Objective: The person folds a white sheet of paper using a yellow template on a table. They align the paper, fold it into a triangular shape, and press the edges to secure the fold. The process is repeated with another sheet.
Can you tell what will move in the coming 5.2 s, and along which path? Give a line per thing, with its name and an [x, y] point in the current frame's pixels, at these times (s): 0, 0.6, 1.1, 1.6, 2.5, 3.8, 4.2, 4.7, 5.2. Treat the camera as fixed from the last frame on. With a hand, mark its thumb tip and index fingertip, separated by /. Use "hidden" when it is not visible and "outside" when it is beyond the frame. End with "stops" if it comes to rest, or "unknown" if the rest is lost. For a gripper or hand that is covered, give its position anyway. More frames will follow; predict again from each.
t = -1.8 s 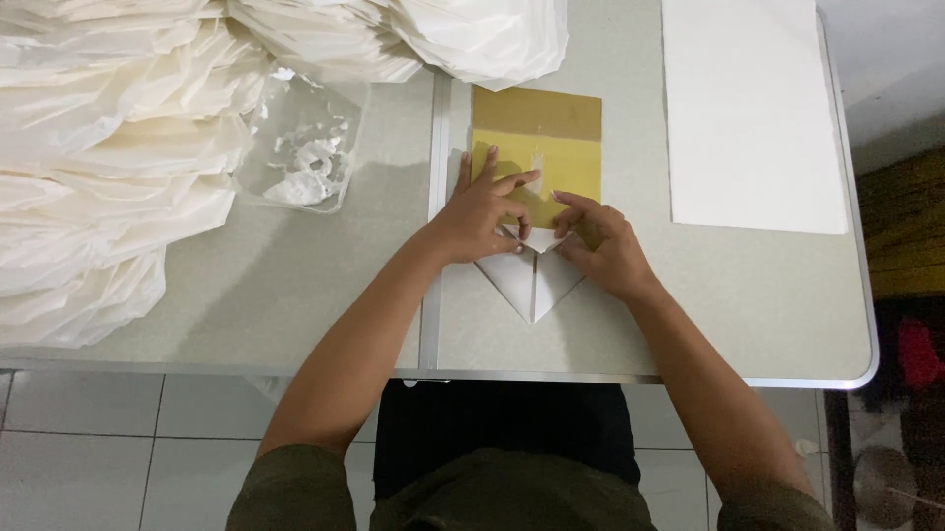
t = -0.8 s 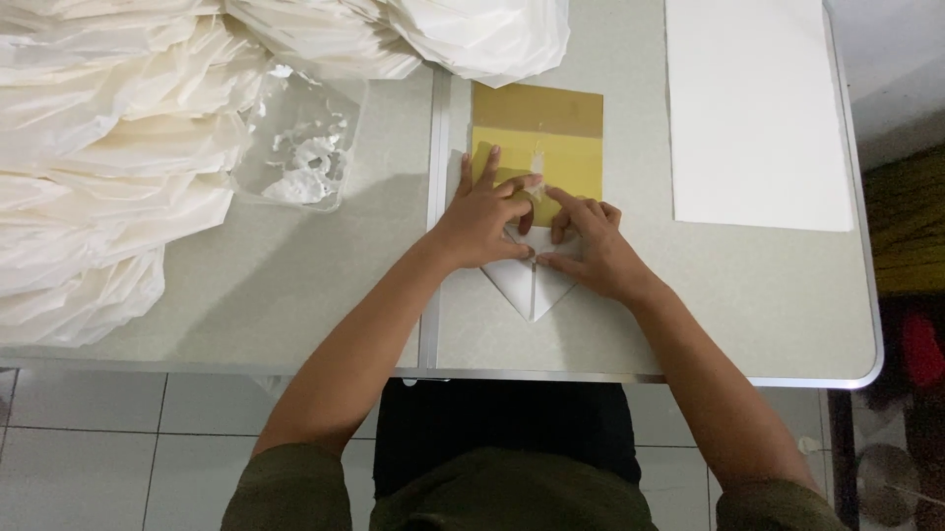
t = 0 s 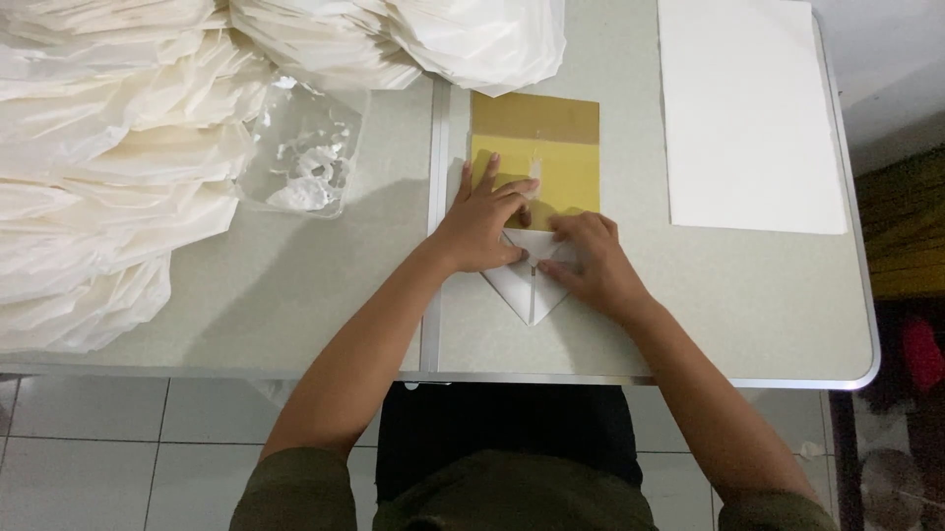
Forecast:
yellow cardboard template: [536, 178] [538, 178] [537, 177] [536, 177] [552, 155] [553, 205] stops
folded white paper bag: [533, 273] [530, 273] [529, 272] [533, 272] [565, 230] [548, 282] stops
left hand: [525, 257]/[523, 230] [519, 243]/[523, 230] [520, 242]/[522, 231] [526, 232]/[514, 230] [538, 243]/[542, 213] [532, 305]/[522, 302] [530, 295]/[520, 293] [533, 288]/[521, 288] [538, 283]/[524, 287]
right hand: [544, 269]/[552, 230] [542, 285]/[532, 257] [545, 285]/[535, 263] [553, 282]/[548, 241] [580, 238]/[636, 175] [561, 305]/[570, 257] [558, 299]/[574, 235] [554, 296]/[577, 226] [554, 290]/[575, 225]

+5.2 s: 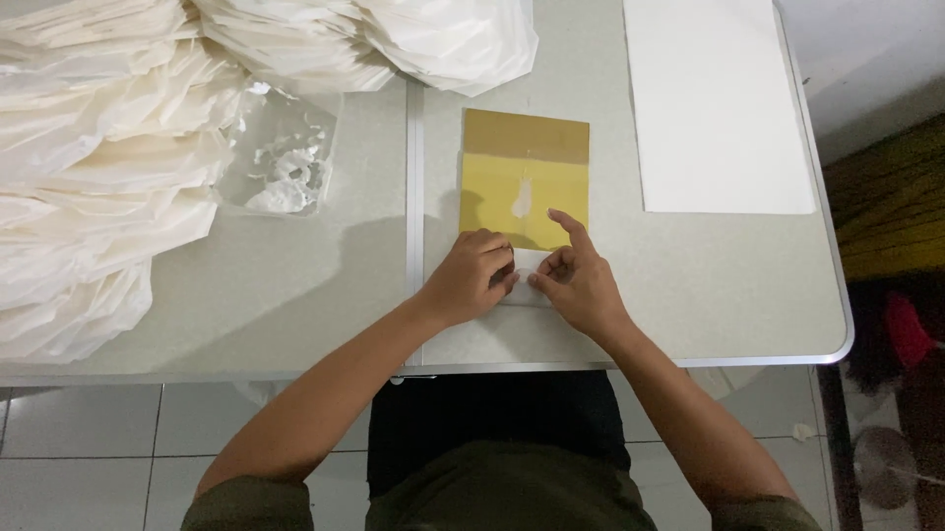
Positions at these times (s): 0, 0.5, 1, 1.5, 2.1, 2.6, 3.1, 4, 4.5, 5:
left hand: [518, 275]/[505, 279] [517, 272]/[516, 251] [526, 268]/[516, 250] [523, 283]/[510, 260] [519, 277]/[514, 257] [515, 260]/[505, 258] [507, 263]/[504, 245] [509, 283]/[508, 260] [514, 278]/[505, 264] [508, 303]/[503, 286]
right hand: [533, 281]/[551, 216] [535, 278]/[550, 206] [543, 290]/[541, 217] [537, 301]/[541, 228] [535, 278]/[538, 227] [542, 284]/[548, 226] [540, 276]/[547, 222] [544, 295]/[561, 227] [533, 277]/[554, 223] [548, 308]/[551, 240]

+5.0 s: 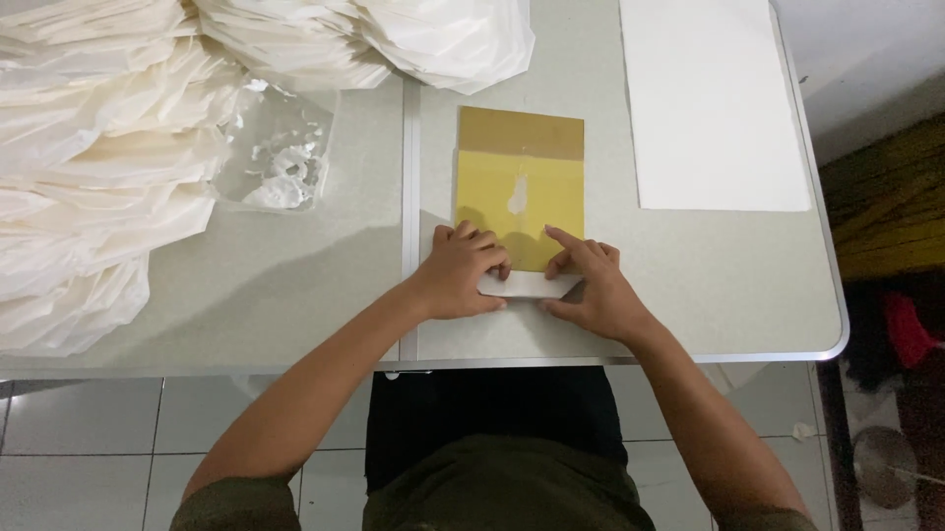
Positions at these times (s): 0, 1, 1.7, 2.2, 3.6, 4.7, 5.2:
yellow cardboard template: [520, 198] [540, 208] [546, 168] [543, 181] [551, 183] [658, 162] [525, 248]
folded white paper bag: [526, 285] [478, 264] [448, 181] [443, 190] [445, 196] [348, 149] [203, 21]
left hand: [503, 298]/[497, 281] [460, 252]/[451, 181] [436, 186]/[438, 201] [435, 188]/[433, 198] [424, 196]/[422, 216] [297, 173]/[281, 184] outside
right hand: [543, 303]/[545, 235] [582, 165]/[651, 105] [632, 143]/[689, 122] [638, 146]/[708, 115] [658, 141]/[700, 114] [756, 153]/[799, 126] [601, 185]/[637, 142]

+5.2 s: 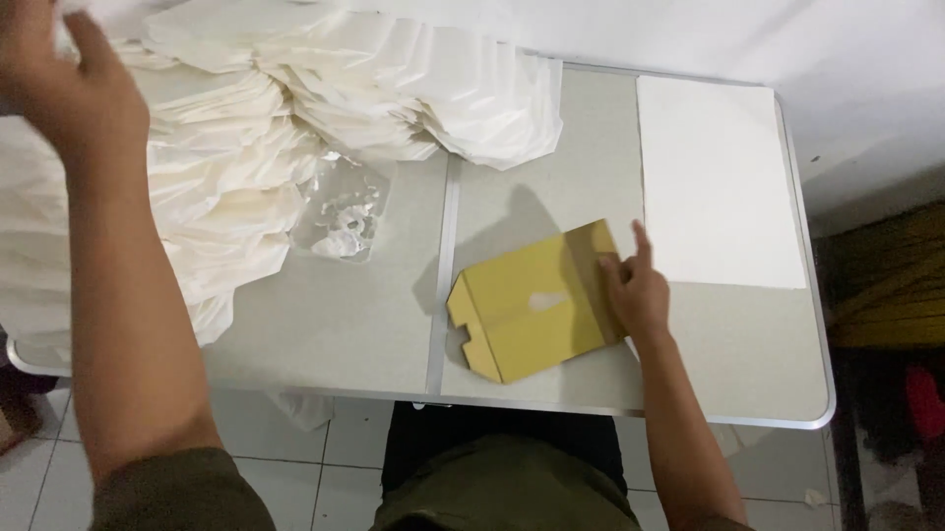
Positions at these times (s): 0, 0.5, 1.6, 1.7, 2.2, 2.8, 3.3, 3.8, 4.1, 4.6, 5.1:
yellow cardboard template: [539, 304] [511, 303] [494, 263] [493, 264] [492, 264] [491, 263] [458, 251] [443, 255] [434, 279] [459, 278] [465, 271]
folded white paper bag: [304, 120] [209, 21] hidden hidden hidden hidden hidden hidden hidden hidden hidden
white paper sheet: [716, 180] [716, 180] [716, 180] [716, 180] [721, 180] [720, 180] [624, 253] [600, 318] [625, 272] [592, 323] [547, 305]
left hand: [80, 23]/outside [240, 56]/[236, 13] [448, 229]/[457, 225] [446, 228]/[456, 227] [447, 229]/[457, 228] [456, 235]/[457, 231] [417, 220]/[425, 211] [402, 222]/[408, 210] [390, 245]/[395, 233] [405, 254]/[407, 244] [411, 246]/[413, 239]
right hand: [606, 259]/[640, 224] [555, 246]/[559, 210] [650, 249]/[679, 208] [653, 249]/[676, 209] [671, 243]/[684, 209] [753, 238]/[783, 201] [563, 310]/[549, 275] [701, 276]/[770, 209] [750, 237]/[799, 195] [630, 288]/[636, 252] [553, 294]/[566, 247]

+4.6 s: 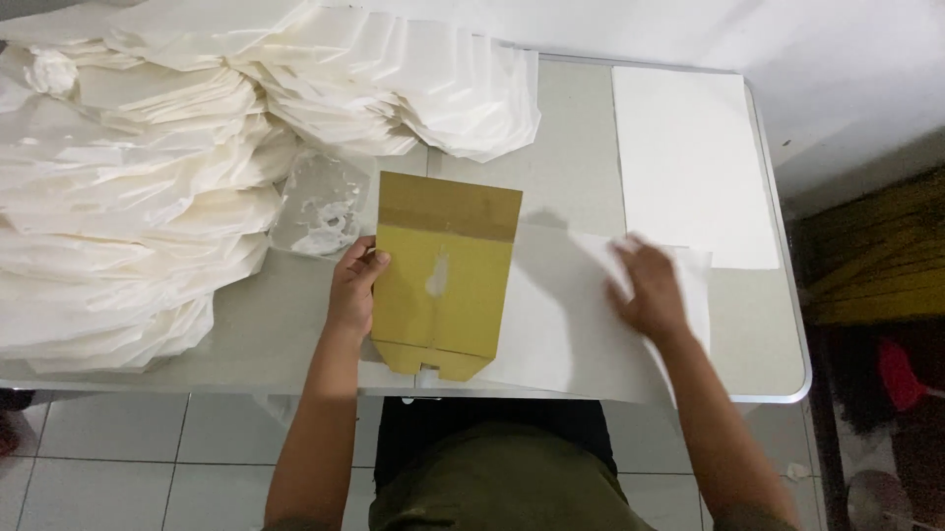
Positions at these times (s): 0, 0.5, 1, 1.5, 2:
yellow cardboard template: [442, 274] [447, 267] [502, 269] [508, 262] [516, 255]
white paper sheet: [576, 313] [531, 298] [546, 287] [536, 280] [526, 284]
left hand: [386, 252]/[388, 242] [392, 244]/[393, 237] [456, 253]/[449, 231] [458, 287]/[440, 239] [459, 308]/[429, 255]
right hand: [611, 277]/[616, 241] [536, 286]/[547, 239] [562, 286]/[592, 245] [521, 358]/[546, 271] [535, 343]/[557, 264]

